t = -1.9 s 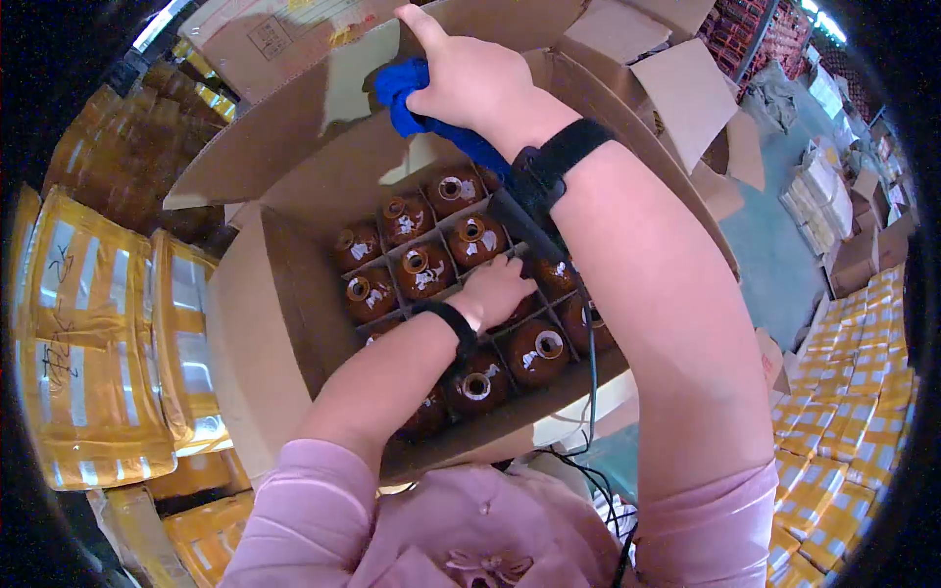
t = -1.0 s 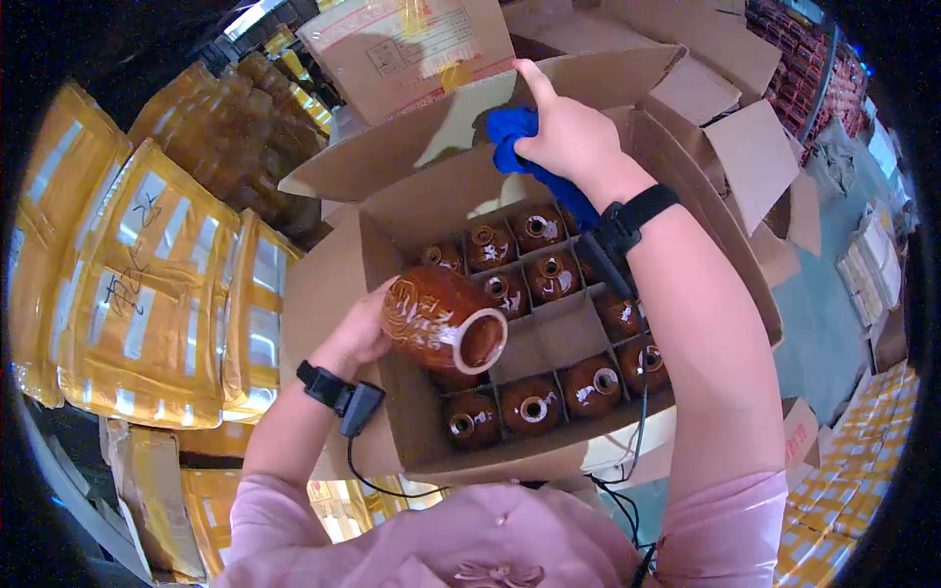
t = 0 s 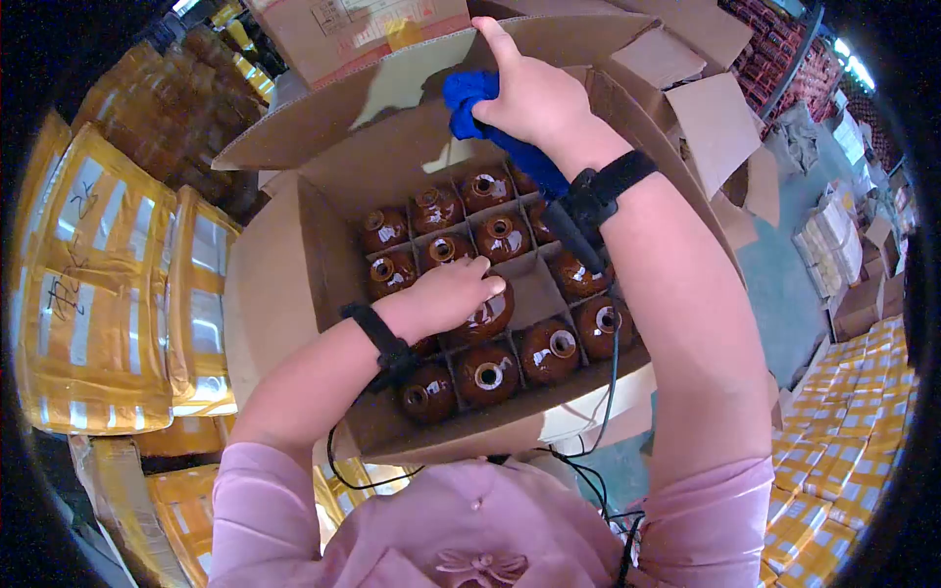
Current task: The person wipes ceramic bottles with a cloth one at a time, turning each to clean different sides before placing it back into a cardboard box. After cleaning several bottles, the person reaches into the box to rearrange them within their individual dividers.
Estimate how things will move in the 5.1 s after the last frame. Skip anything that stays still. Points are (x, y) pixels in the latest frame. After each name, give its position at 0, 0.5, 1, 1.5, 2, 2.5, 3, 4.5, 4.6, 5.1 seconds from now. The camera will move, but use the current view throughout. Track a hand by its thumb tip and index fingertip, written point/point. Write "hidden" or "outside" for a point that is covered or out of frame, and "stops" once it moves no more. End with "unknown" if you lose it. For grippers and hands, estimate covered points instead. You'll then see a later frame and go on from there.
blue cloth: (482, 115) (487, 120) (490, 126) (491, 127) (487, 127) (497, 148) (581, 218) (508, 275) (465, 294) (478, 427)
brown ceramic bottle: (484, 307) (471, 320) (475, 331) (466, 316) (466, 316) (466, 316) (466, 316) hidden hidden hidden
brown ceramic bottle: (550, 353) (550, 353) (550, 353) (549, 352) (471, 287) (474, 296) (481, 272) (485, 383) (521, 405) (471, 378)
cardboard box with dividers: (485, 265) (477, 260) (479, 265) (483, 262) (477, 268) (471, 274) (472, 288) stops
left hand: (482, 297)/(492, 290) (470, 309)/(473, 304) (492, 333)/(507, 303) (544, 354)/(558, 336) (422, 257)/(444, 262) (427, 285)/(435, 250) (439, 252)/(440, 203) (394, 484)/(479, 351) (445, 532)/(498, 355) (486, 449)/(442, 294)
right hand: (486, 109)/(481, 25) (480, 101)/(486, 11) (485, 106)/(491, 19) (490, 111)/(496, 24) (490, 119)/(486, 36) (504, 147)/(498, 55) (639, 161)/(559, 153) (522, 297)/(496, 290) (511, 284)/(469, 280) (487, 445)/(465, 378)

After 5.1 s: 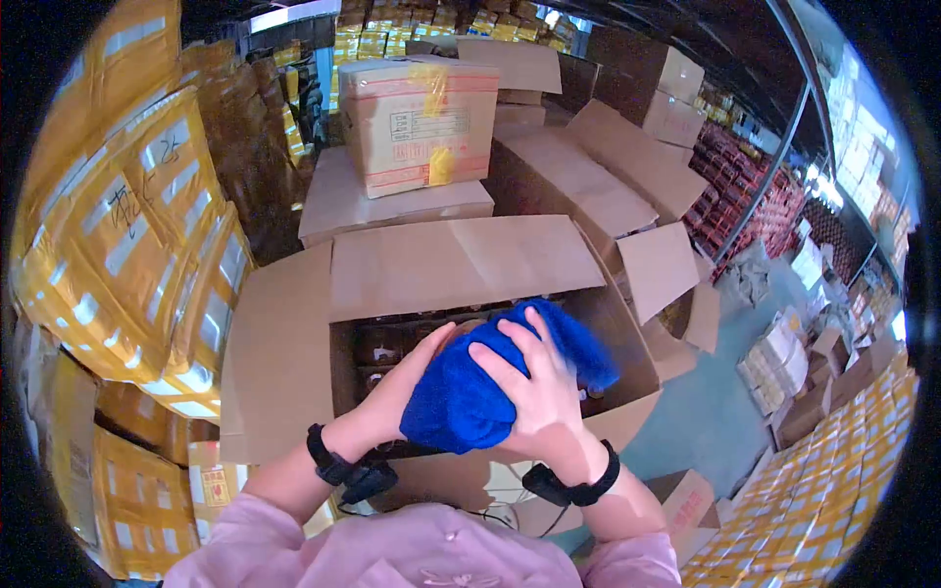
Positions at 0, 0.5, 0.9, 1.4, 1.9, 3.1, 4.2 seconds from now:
blue cloth: (478, 382) (520, 366) (500, 359) (636, 338) (464, 370) (438, 341) (502, 351)
brown ceramic bottle: (459, 390) (474, 402) (440, 391) (456, 393) (467, 430) (422, 393) (435, 372)
left hand: (470, 422)/(458, 326) (470, 445)/(474, 362) (426, 440)/(422, 382) (407, 433)/(440, 354) (438, 469)/(444, 378) (434, 417)/(416, 343) (419, 428)/(414, 327)
right hand: (475, 409)/(484, 340) (471, 319)/(477, 335) (502, 328)/(453, 324) (733, 314)/(691, 259) (488, 353)/(455, 342) (432, 383)/(463, 332) (519, 355)/(511, 324)

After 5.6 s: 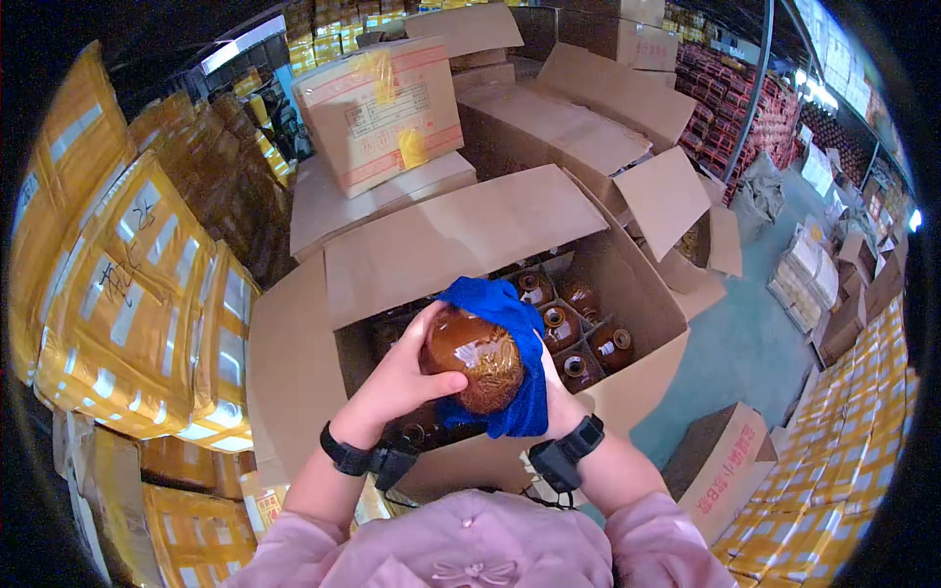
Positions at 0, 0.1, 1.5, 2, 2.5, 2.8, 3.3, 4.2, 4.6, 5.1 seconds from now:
blue cloth: (512, 338) (511, 338) hidden hidden (715, 426) (704, 430) (720, 454) (547, 374) (589, 293) (454, 315)
brown ceramic bottle: (473, 359) (473, 360) (506, 327) (516, 338) (507, 353) (500, 346) (500, 346) (500, 346) (500, 346) hidden
brown ceramic bottle: (575, 370) (575, 370) (575, 370) (575, 370) (575, 370) (575, 370) (578, 366) (532, 274) (406, 289) (448, 359)
left hand: (469, 391)/(440, 296) (465, 378)/(443, 298) (521, 310)/(510, 291) (534, 329)/(525, 310) (514, 356)/(514, 323) (555, 357)/(566, 319) (576, 366)/(573, 347) (492, 352)/(469, 244) (382, 332)/(384, 259) (466, 384)/(435, 317)

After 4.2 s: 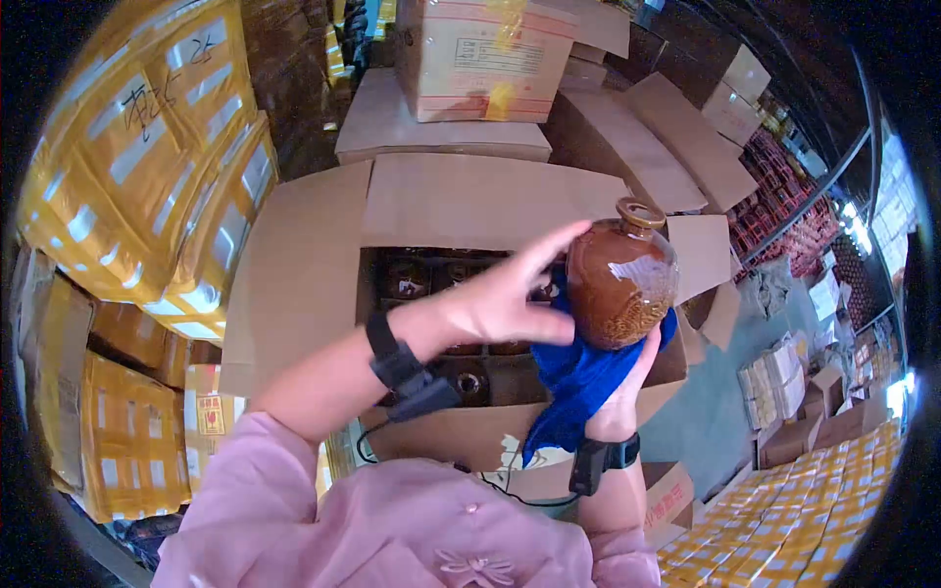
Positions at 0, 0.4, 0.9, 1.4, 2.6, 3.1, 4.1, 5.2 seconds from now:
blue cloth: (585, 375) (670, 320) (525, 284) (573, 293) (599, 305) (590, 321) (659, 311) (565, 314)
brown ceramic bottle: (620, 279) (505, 241) (499, 326) (518, 348) (531, 370) (513, 348) (494, 340) (499, 368)
left hand: (572, 339)/(580, 225) (479, 277)/(478, 199) (511, 358)/(497, 277) (515, 369)/(502, 275) (520, 439)/(542, 349) (503, 375)/(492, 316) (475, 400)/(483, 285) (482, 428)/(494, 322)
right hand: (657, 315)/(612, 280) (736, 284)/(698, 248) (527, 308)/(554, 246) (587, 300)/(597, 255) (599, 357)/(559, 306) (580, 321)/(564, 297) (665, 344)/(692, 252) (583, 324)/(560, 288)

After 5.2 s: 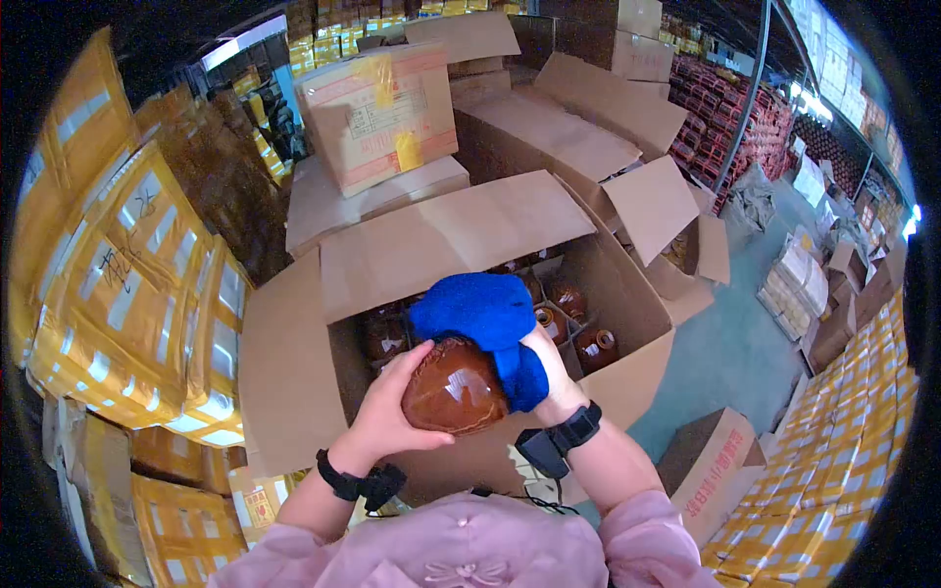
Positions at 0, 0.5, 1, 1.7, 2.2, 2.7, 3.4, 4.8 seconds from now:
blue cloth: (482, 319) (608, 308) (521, 307) (498, 260) (533, 334) (574, 258) (806, 413) (719, 393)
brown ceramic bottle: (454, 387) (437, 375) (474, 369) (467, 321) (487, 286) (487, 278) (555, 333) (556, 370)
left hand: (451, 442)/(426, 348) (416, 422)/(405, 342) (430, 402)/(442, 330) (473, 358)/(438, 260) (474, 359)/(437, 239) (433, 258)/(448, 237) (563, 344)/(564, 310) (557, 368)/(563, 339)
right hand: (498, 322)/(474, 299) (666, 293)/(612, 251) (536, 332)/(499, 309) (517, 264)/(478, 248) (543, 268)/(489, 265) (563, 283)/(563, 250) (846, 417)/(832, 390) (760, 401)/(733, 377)

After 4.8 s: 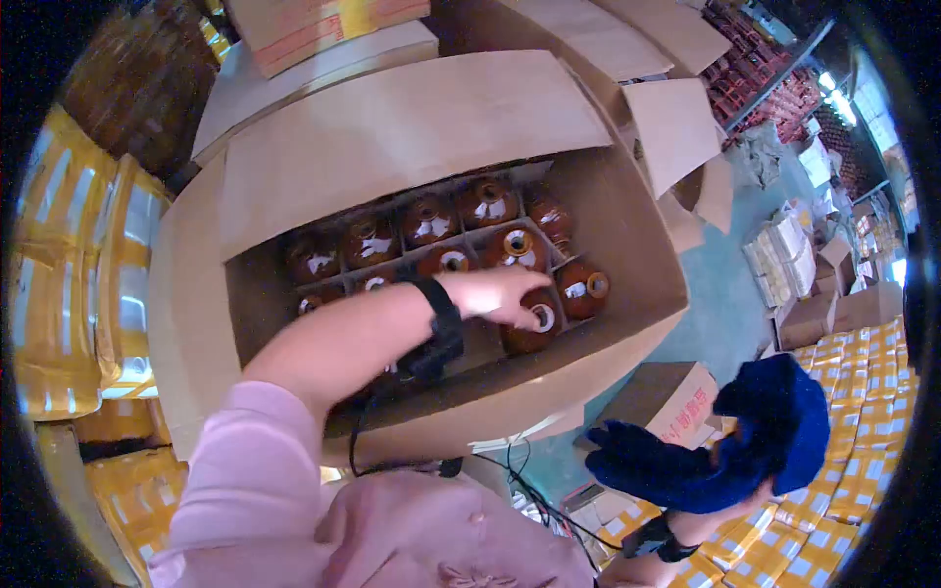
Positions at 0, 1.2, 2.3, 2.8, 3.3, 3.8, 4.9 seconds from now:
blue cloth: (735, 441) (518, 314) (517, 302) (487, 238) (448, 286) (362, 392) (329, 361)
brown ceramic bottle: hidden (395, 369) (356, 319) (348, 315) (294, 362) (242, 385) (218, 382)
left hand: (531, 324)/(543, 281) (411, 364)/(422, 357) (296, 328)/(307, 219) (265, 299)/(369, 277) (221, 321)/(325, 287) (235, 374)/(256, 275) (307, 375)/(259, 259)
right hand: (775, 474)/(757, 428) (544, 343)/(564, 291) (541, 283)/(474, 252) (484, 256)/(476, 222) (462, 317)/(470, 229) (385, 455)/(355, 421) (354, 417)/(360, 300)

